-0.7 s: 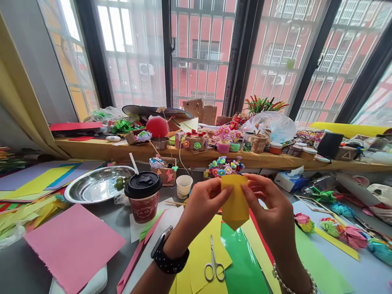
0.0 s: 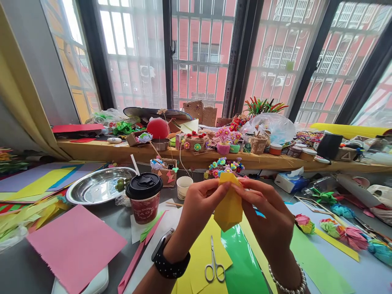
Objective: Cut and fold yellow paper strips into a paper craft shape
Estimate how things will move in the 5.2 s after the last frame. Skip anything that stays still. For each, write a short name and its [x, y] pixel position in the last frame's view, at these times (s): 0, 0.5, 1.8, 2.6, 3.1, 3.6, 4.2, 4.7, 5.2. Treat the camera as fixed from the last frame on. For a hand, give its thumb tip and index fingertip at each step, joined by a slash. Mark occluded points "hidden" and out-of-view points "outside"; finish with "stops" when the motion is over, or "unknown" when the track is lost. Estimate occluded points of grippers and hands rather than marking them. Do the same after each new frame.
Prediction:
small folded yellow paper: [228, 202] [227, 203] [219, 199] [218, 200] [225, 205] [226, 204] [225, 205] [221, 205] [218, 209]
left hand: [232, 185]/[237, 185] [229, 183]/[234, 192] [225, 182]/[227, 179] [226, 184]/[227, 182] [234, 192]/[233, 178] [235, 193]/[233, 183] [236, 195]/[232, 188] [231, 195]/[229, 185] [231, 196]/[228, 185]
right hand: [244, 197]/[236, 188] [244, 196]/[239, 186] [239, 223]/[233, 183] [233, 208]/[230, 188] [241, 190]/[234, 189] [243, 189]/[236, 190] [240, 190]/[238, 195] [235, 192]/[234, 200] [236, 194]/[233, 204]

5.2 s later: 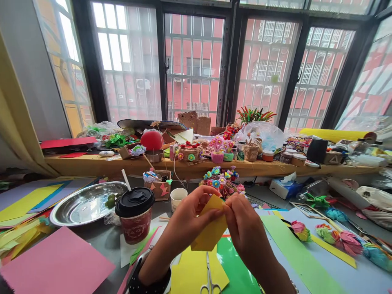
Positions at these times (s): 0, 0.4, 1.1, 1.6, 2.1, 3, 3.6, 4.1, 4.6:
small folded yellow paper: [211, 224] [211, 223] [212, 242] [214, 231] [213, 232] [214, 182] [217, 184] [224, 188] [225, 188]
left hand: [223, 210]/[220, 197] [222, 205]/[217, 195] [220, 205]/[213, 191] [222, 206]/[206, 176] [225, 220]/[215, 183] [220, 196]/[223, 198] [220, 202]/[223, 200] [224, 207]/[229, 207] [223, 208]/[222, 202]
right hand: [228, 207]/[226, 217] [227, 206]/[227, 219] [225, 216]/[228, 230] [228, 212]/[231, 227] [226, 212]/[229, 220] [224, 204]/[224, 209] [231, 210]/[222, 202] [232, 213]/[228, 214] [232, 212]/[230, 214]

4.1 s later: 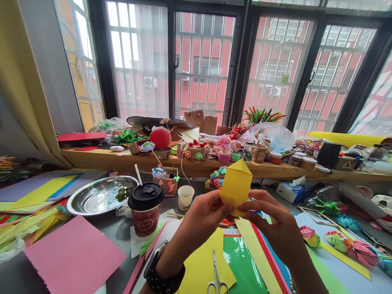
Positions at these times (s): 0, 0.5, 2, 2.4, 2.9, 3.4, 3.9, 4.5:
small folded yellow paper: [236, 187] [237, 187] [236, 184] [237, 183] [234, 181] [235, 185] [231, 188] [228, 185]
left hand: [236, 206]/[240, 206] [235, 206]/[234, 200] [236, 204]/[226, 186] [243, 212]/[230, 187] [241, 207]/[230, 184] [242, 210]/[231, 188] [237, 203]/[228, 185] [238, 198]/[229, 182]
right hand: [244, 212]/[239, 212] [244, 211]/[242, 213] [243, 205]/[240, 205] [242, 206]/[241, 204] [240, 204]/[237, 201] [240, 207]/[236, 210] [238, 209]/[237, 217] [235, 209]/[237, 221]

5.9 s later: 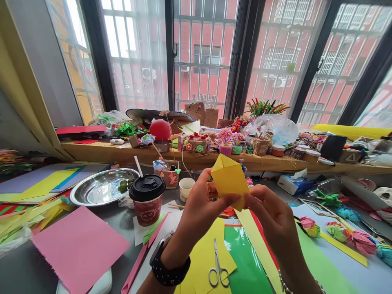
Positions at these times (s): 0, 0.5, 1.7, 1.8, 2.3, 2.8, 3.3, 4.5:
small folded yellow paper: [230, 180] [234, 184] [230, 198] [230, 198] [231, 198] [228, 202] stops
left hand: [240, 197]/[227, 176] [243, 197]/[230, 178] [220, 189]/[219, 187] [220, 189]/[222, 186] [223, 191]/[227, 190] [226, 191]/[227, 196] [228, 196]/[228, 197] [227, 193]/[227, 195]
right hand: [248, 196]/[244, 204] [254, 197]/[250, 209] [248, 194]/[241, 190] [248, 195]/[241, 190] [250, 195]/[241, 192] [245, 199]/[236, 194] stops

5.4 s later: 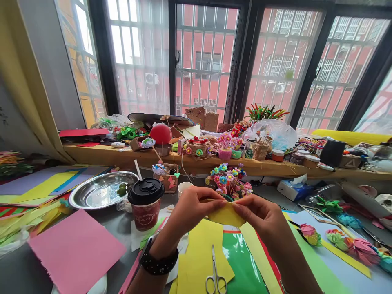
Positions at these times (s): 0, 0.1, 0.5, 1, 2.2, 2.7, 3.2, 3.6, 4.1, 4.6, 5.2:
small folded yellow paper: [226, 214] [225, 214] [227, 209] [228, 206] [230, 211] [231, 212] [227, 211] [225, 221] [224, 192] [225, 190] [231, 199]
left hand: [227, 203]/[226, 206] [227, 202]/[226, 205] [226, 196]/[224, 205] [226, 190]/[222, 203] [228, 199]/[228, 202] [227, 198]/[228, 203] [221, 201]/[224, 204] [224, 212]/[225, 219] [224, 192]/[224, 194] [228, 192]/[224, 185] [224, 194]/[226, 195]
right hand: [235, 205]/[233, 210] [235, 205]/[232, 208] [242, 198]/[239, 206] [243, 197]/[241, 205] [236, 200]/[234, 204] [236, 201]/[236, 208] [237, 200]/[240, 210] [229, 206]/[230, 216] [238, 199]/[232, 188] [239, 199]/[236, 198] [244, 199]/[239, 194]

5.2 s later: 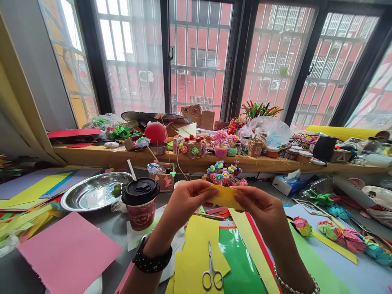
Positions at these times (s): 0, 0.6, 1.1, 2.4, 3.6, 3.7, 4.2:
left hand: [218, 191]/[220, 192] [220, 192]/[223, 190] [223, 197]/[223, 196] [217, 197]/[225, 197] [222, 193]/[224, 194] [222, 192]/[224, 194] [227, 186]/[211, 172]
right hand: [237, 196]/[233, 191] [239, 196]/[232, 192] [238, 200]/[230, 193] [236, 199]/[231, 201] [232, 196]/[229, 198] [231, 195]/[229, 198] [236, 190]/[234, 191]

